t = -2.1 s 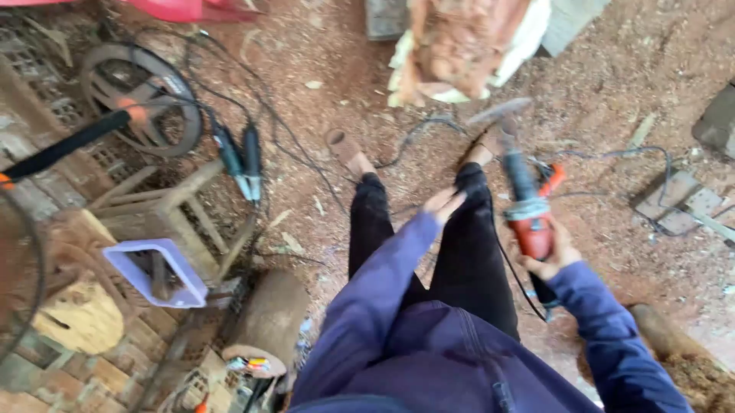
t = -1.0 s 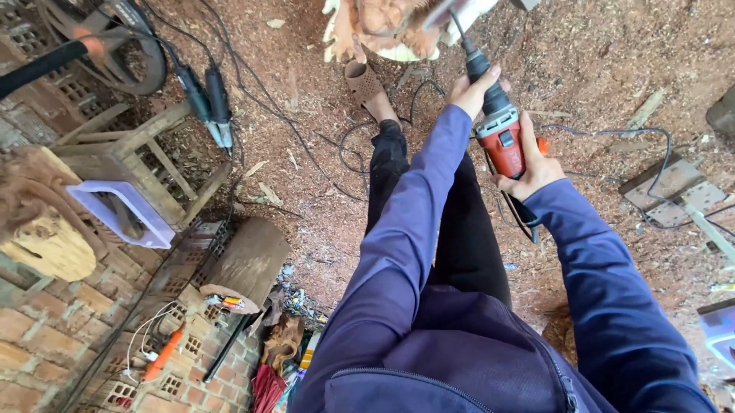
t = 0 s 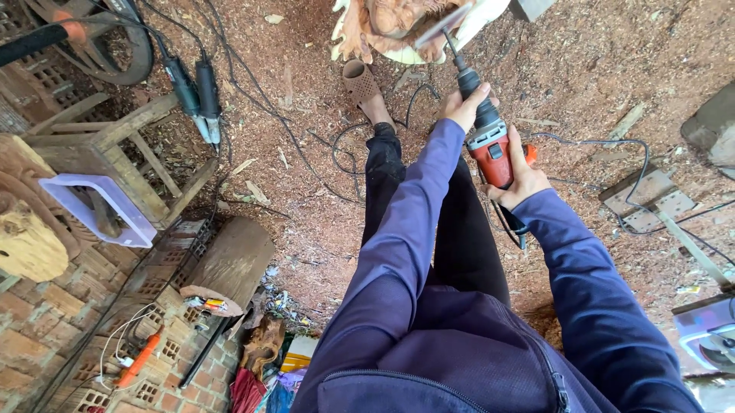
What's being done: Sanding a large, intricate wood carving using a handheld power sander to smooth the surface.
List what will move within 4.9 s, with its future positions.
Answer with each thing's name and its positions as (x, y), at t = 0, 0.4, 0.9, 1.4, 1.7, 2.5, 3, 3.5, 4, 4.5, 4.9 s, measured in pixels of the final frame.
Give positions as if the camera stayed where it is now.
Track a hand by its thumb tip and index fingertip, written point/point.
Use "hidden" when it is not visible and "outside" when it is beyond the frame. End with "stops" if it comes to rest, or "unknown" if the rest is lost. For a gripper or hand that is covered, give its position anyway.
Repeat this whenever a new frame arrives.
red and black power sander with disc: (487, 133) (483, 133) (468, 140) (490, 128) (479, 133) (515, 115) (505, 124) (527, 108) (528, 121) (573, 44) (593, 14)
left hand: (502, 82)/(490, 95) (500, 83)/(492, 92) (456, 97)/(457, 99) (491, 77)/(491, 86) (481, 86)/(481, 94) (527, 62)/(521, 77) (509, 73)/(505, 81) (539, 54)/(523, 68) (533, 69)/(526, 78) outside outside
right hand: (481, 188)/(512, 125) (480, 187)/(508, 127) (483, 192)/(489, 128) (493, 182)/(517, 117) (479, 184)/(504, 126) (508, 169)/(546, 107) (505, 181)/(533, 116) (522, 163)/(559, 97) (528, 178)/(560, 113) (584, 124)/(612, 14) (645, 91)/outside

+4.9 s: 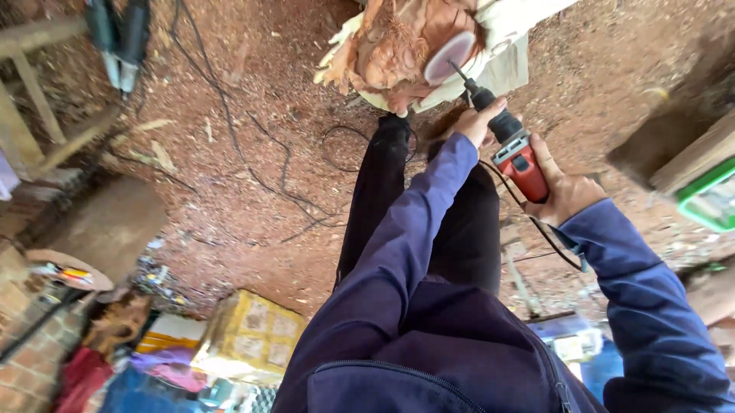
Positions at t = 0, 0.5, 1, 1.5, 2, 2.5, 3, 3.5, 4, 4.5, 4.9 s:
red and black power sander with disc: (512, 146) (530, 139) (534, 140) (540, 136) (541, 108) (559, 92) (591, 18) outside outside outside outside
left hand: (504, 98)/(499, 120) (531, 87)/(519, 93) (540, 86)/(530, 90) (527, 90)/(526, 92) (513, 69)/(524, 76) (528, 52)/(538, 69) (528, 5)/(543, 1) outside outside outside outside
right hand: (526, 205)/(535, 134) (542, 194)/(554, 127) (550, 194)/(556, 128) (561, 187)/(568, 119) (579, 155)/(561, 85) (605, 142)/(582, 66) (670, 49)/outside outside outside outside outside

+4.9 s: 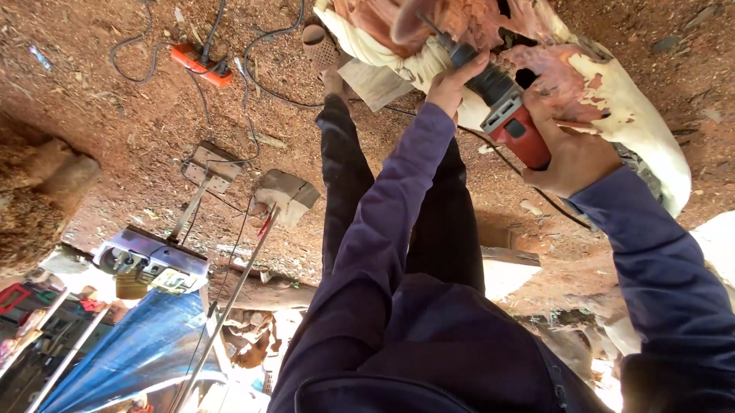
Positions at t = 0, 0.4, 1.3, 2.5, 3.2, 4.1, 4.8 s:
red and black power sander with disc: (504, 108) (472, 138) (382, 157) (405, 168) (379, 136) (377, 145) (375, 138)
left hand: (478, 64)/(486, 53) (471, 84)/(469, 85) (439, 130)/(427, 115) (444, 143)/(422, 140) (426, 123)/(408, 118) (427, 131)/(407, 125) (425, 120)/(404, 107)
right hand: (524, 174)/(529, 92) (476, 203)/(492, 127) (330, 198)/(409, 174) (365, 210)/(426, 185) (319, 157)/(389, 163) (323, 170)/(392, 165) (322, 170)/(391, 161)

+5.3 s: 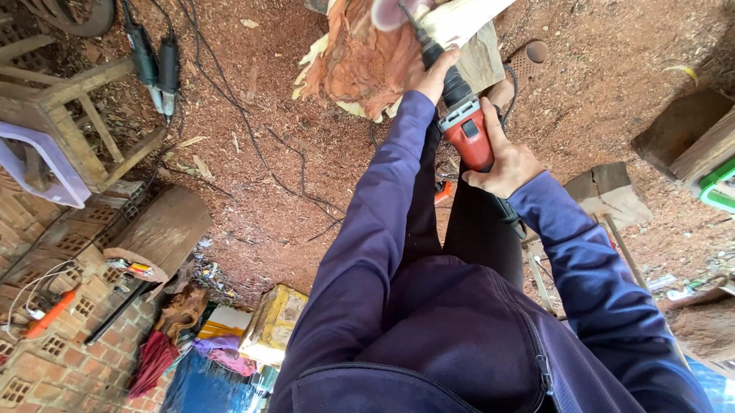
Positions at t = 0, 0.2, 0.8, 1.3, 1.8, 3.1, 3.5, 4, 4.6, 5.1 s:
red and black power sander with disc: (461, 114) (456, 111) (462, 120) (461, 129) (469, 131) (540, 102) (537, 95) (531, 90) (526, 89) (491, 95)
left hand: (456, 51)/(450, 59) (450, 48)/(445, 58) (451, 61)/(447, 67) (451, 69)/(449, 83) (469, 68)/(463, 82) (550, 33)/(532, 53) (539, 27)/(524, 43) (532, 26)/(516, 39) (521, 23)/(512, 39) (479, 30)/(476, 46)
right hand: (470, 177)/(487, 98) (468, 172)/(482, 92) (471, 184)/(484, 104) (467, 195)/(485, 113) (471, 196)/(498, 118) (541, 171)/(577, 87) (544, 163)/(573, 79) (538, 159)/(566, 74) (537, 158)/(560, 71) (505, 163)/(528, 77)

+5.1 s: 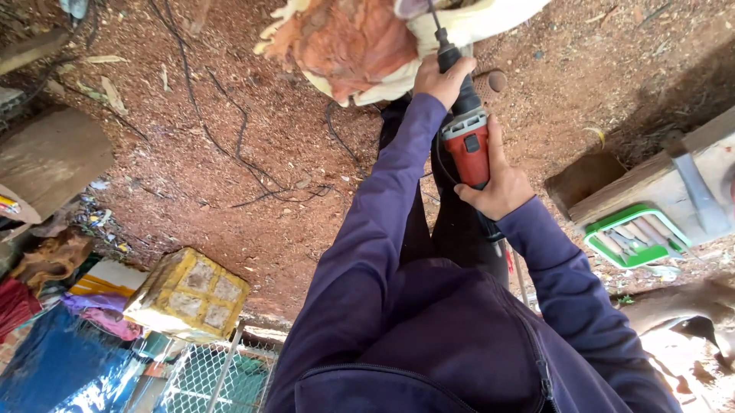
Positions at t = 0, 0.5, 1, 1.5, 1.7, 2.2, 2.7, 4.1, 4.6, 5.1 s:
red and black power sander with disc: (464, 124) (419, 101) (392, 77) (380, 73) (399, 61) (432, 55) (361, 69) (376, 58) (380, 57) (405, 55)
left hand: (471, 63)/(462, 74) (424, 33)/(422, 51) (411, 15)/(416, 29) (381, 12)/outside (415, 6)/(416, 17) outside/(451, 9) (387, 10)/(393, 16) (399, 1)/(397, 16) outside/(403, 18) outside/(425, 14)
right hand: (460, 188)/(498, 118) (414, 170)/(451, 89) (380, 164)/(426, 100) (377, 159)/(404, 77) (397, 158)/(422, 71) (430, 150)/(460, 59) (331, 153)/(381, 86) (352, 145)/(394, 73) (357, 146)/(401, 71) (389, 151)/(433, 73)

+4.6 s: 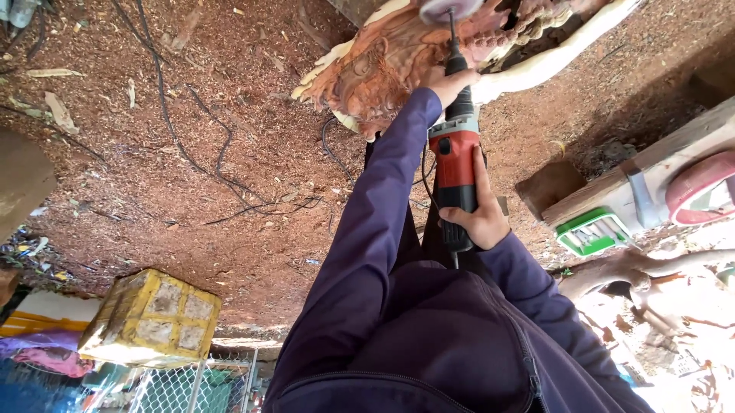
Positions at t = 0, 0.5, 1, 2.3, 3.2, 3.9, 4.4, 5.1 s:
red and black power sander with disc: (454, 128) (479, 129) (470, 119) (410, 137) (405, 150) (399, 156) (424, 143) (453, 142)
left hand: (478, 78)/(463, 87) (503, 77)/(489, 89) (480, 68)/(464, 62) (414, 84)/(413, 92) (389, 102)/(390, 96) (371, 94)/(388, 102) (397, 98)/(400, 98) (410, 116)/(424, 105)
right hand: (442, 212)/(480, 147) (470, 215)/(507, 148) (479, 205)/(498, 130) (421, 216)/(431, 148) (435, 225)/(425, 154) (423, 234)/(421, 162) (466, 212)/(430, 150) (516, 192)/(471, 140)

